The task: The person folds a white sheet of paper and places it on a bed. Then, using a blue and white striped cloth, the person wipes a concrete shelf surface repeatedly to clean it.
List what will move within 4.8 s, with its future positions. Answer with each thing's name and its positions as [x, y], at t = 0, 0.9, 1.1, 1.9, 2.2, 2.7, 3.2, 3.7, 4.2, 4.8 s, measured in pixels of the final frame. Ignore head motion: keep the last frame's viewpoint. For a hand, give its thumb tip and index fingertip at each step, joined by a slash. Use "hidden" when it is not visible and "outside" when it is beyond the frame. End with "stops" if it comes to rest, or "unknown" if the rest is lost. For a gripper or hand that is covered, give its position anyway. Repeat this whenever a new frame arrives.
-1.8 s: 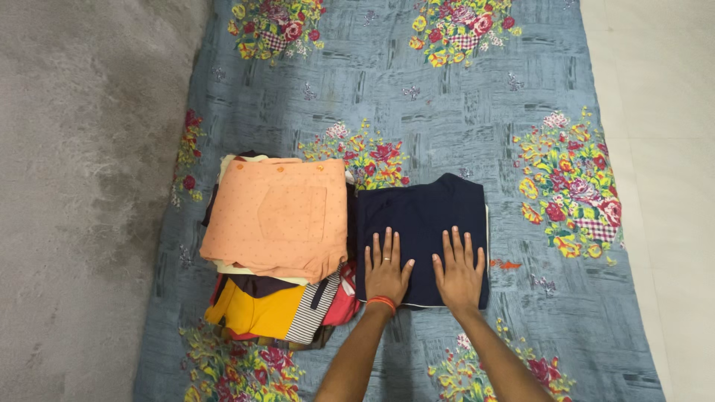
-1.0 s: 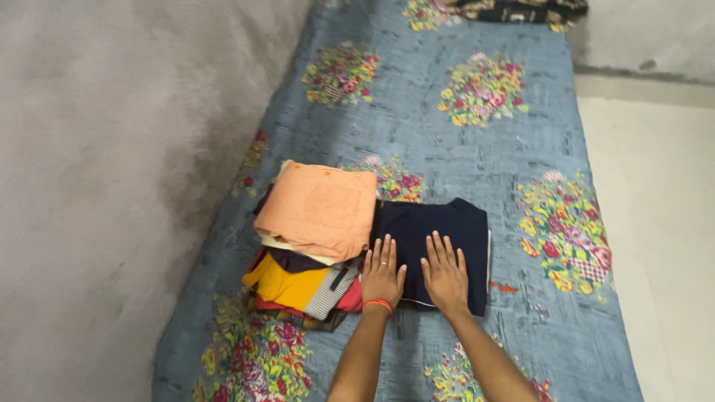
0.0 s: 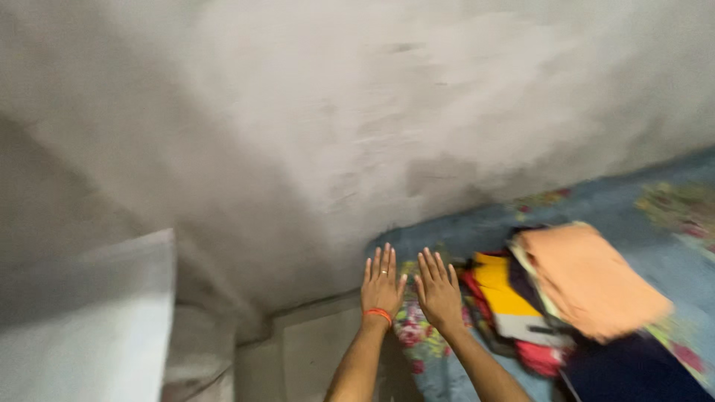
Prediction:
white paper sheet: [84, 329] [84, 329] [84, 329] outside outside outside outside outside outside outside
left hand: [405, 275]/[390, 248] [141, 327]/[101, 331] [136, 341]/[98, 355] [128, 341]/[90, 355] [126, 341]/[91, 344] outside outside outside outside outside
right hand: [416, 278]/[421, 254] [166, 308]/[157, 285] [160, 309]/[156, 285] [180, 277]/[187, 263] [155, 282]/[150, 280] [173, 386]/outside outside outside outside outside

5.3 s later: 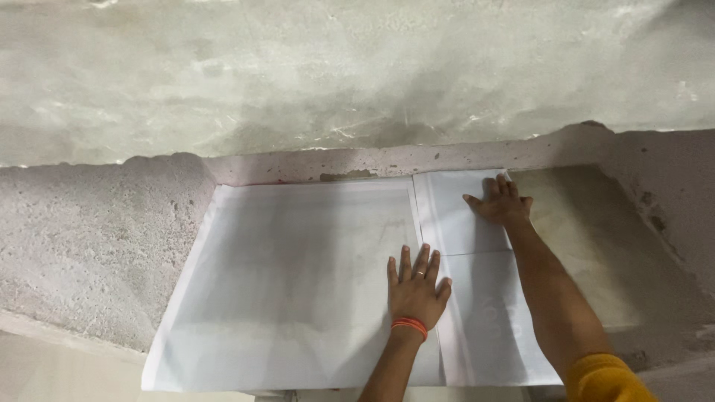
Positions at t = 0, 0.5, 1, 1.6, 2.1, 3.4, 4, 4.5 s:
white paper sheet: [355, 279] [354, 275] [356, 278] [358, 280] [362, 273] [383, 302] [362, 291] [363, 285]
left hand: [447, 279]/[435, 253] [443, 276]/[432, 249] [443, 280]/[431, 252] [450, 280]/[439, 252] [454, 293]/[440, 266] [410, 267]/[427, 270] [391, 288]/[384, 257] [403, 300]/[390, 268]
right hand: [466, 198]/[490, 178] [465, 187]/[491, 168] [483, 228]/[496, 205] [566, 335]/[593, 325] [594, 348]/[569, 348] outside/[465, 357] outside/[414, 361] [497, 386]/[495, 369]

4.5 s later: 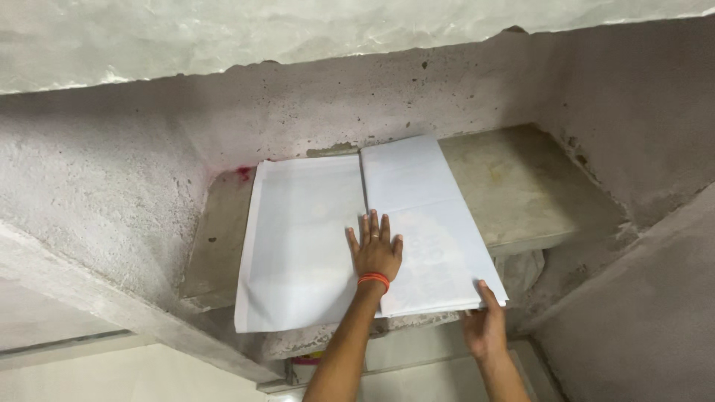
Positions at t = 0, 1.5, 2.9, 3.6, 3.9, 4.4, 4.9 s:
white paper sheet: [363, 232] [383, 236] [385, 233] [401, 237] [407, 241] [430, 254] [477, 276]
left hand: [398, 236]/[383, 215] [332, 229]/[345, 229] [356, 260]/[331, 235] [348, 264]/[327, 257] [353, 260]/[355, 254] [340, 228]/[370, 223] [413, 229]/[418, 224]
right hand: [481, 283]/[477, 278] [414, 311]/[390, 281] [372, 312]/[398, 300] [418, 306]/[449, 300] [424, 310]/[453, 295] [484, 322]/[498, 297] [538, 367]/[557, 348]

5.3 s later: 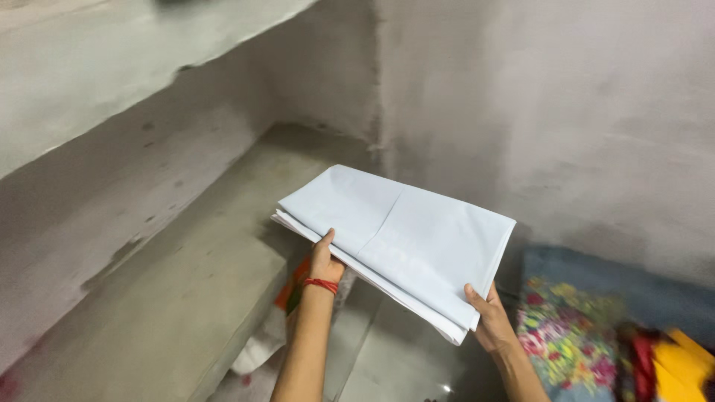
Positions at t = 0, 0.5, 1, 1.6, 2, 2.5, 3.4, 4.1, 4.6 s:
white paper sheet: [400, 243] [540, 273] outside outside outside outside hidden hidden hidden
left hand: [333, 230]/[333, 223] [472, 233]/[472, 227] [675, 299]/[668, 285] outside outside outside [509, 197]/[500, 162] outside outside
right hand: [468, 287]/[472, 266] [608, 355]/[612, 336] outside outside outside outside [510, 212]/[516, 182] outside outside

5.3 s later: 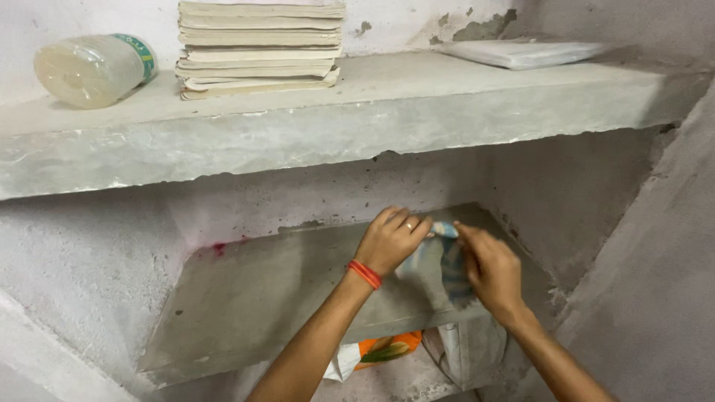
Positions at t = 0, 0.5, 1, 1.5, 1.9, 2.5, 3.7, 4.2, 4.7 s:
blue and white striped cloth: [445, 255] [398, 302] [398, 296] [468, 284] [400, 293] [517, 271] [514, 259] [386, 266] [491, 245]
left hand: [430, 230]/[427, 218] [375, 276]/[379, 258] [360, 269]/[351, 253] [359, 281]/[347, 266] [355, 279]/[347, 265] [362, 273]/[347, 259] [357, 267]/[339, 259] stops
right hand: [466, 247]/[458, 223] [411, 288]/[407, 279] [384, 289]/[386, 267] [442, 263]/[452, 252] [375, 280]/[383, 272] [485, 251]/[493, 243] [487, 241]/[493, 227] [359, 260]/[359, 243] [460, 230]/[465, 223]

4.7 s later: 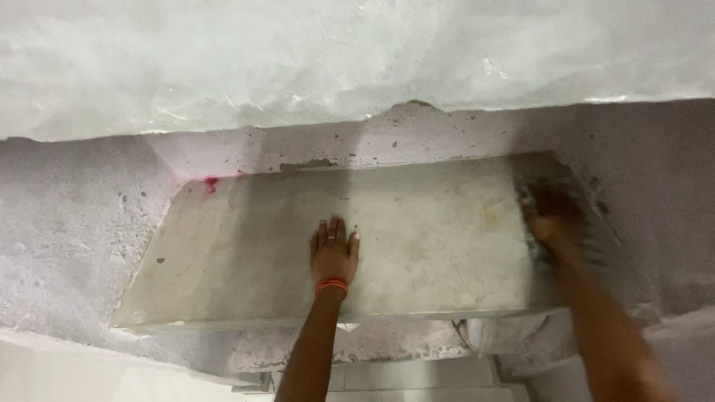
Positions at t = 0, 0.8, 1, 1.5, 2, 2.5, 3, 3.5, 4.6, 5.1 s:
blue and white striped cloth: [555, 223] [453, 244] [530, 243] [510, 251] [492, 254] [492, 251] [491, 250] [490, 241] [518, 210] [411, 213]
left hand: [356, 234]/[338, 218] [353, 238]/[339, 223] [353, 238]/[339, 223] [360, 248]/[340, 227] [352, 251]/[335, 231] [357, 245]/[338, 222] [362, 242]/[342, 218] [344, 217]/[331, 206] [341, 202]/[328, 185] [338, 195]/[329, 181]
right hand: [513, 200]/[523, 188] [416, 234]/[421, 210] [499, 219]/[513, 201] [466, 229]/[484, 209] [454, 234]/[462, 213] [451, 227]/[464, 206] [451, 230]/[463, 209] [451, 218]/[464, 199] [480, 180]/[501, 172] [369, 205]/[371, 185]

